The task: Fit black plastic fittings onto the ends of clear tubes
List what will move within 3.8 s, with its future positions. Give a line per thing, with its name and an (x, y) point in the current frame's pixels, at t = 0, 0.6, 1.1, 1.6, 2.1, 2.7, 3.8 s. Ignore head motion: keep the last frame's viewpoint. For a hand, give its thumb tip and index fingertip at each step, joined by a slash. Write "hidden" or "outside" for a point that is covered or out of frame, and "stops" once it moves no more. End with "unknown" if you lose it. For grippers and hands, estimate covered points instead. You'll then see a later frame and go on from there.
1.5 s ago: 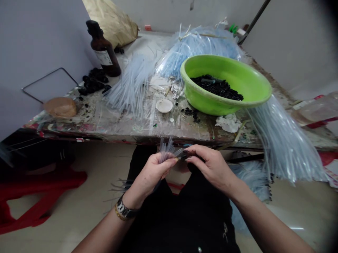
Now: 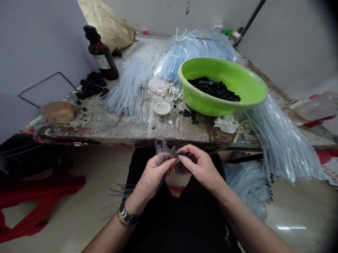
bunch of clear tubes: (161, 157) (159, 156) (156, 153) (151, 153) (150, 153) (150, 153) (158, 156)
small black plastic fitting: hidden (197, 120) (193, 117) (169, 106) (161, 105) (160, 101) (180, 146)
left hand: (175, 159)/(174, 160) (173, 157)/(171, 160) (168, 154)/(167, 156) (163, 152)/(163, 155) (161, 152)/(162, 156) (161, 153)/(162, 157) (170, 157)/(169, 160)
right hand: (181, 157)/(178, 155) (200, 123)/(196, 121) (195, 120)/(193, 121) (171, 107)/(168, 109) (164, 106)/(164, 109) (162, 101)/(162, 104) (183, 146)/(183, 152)

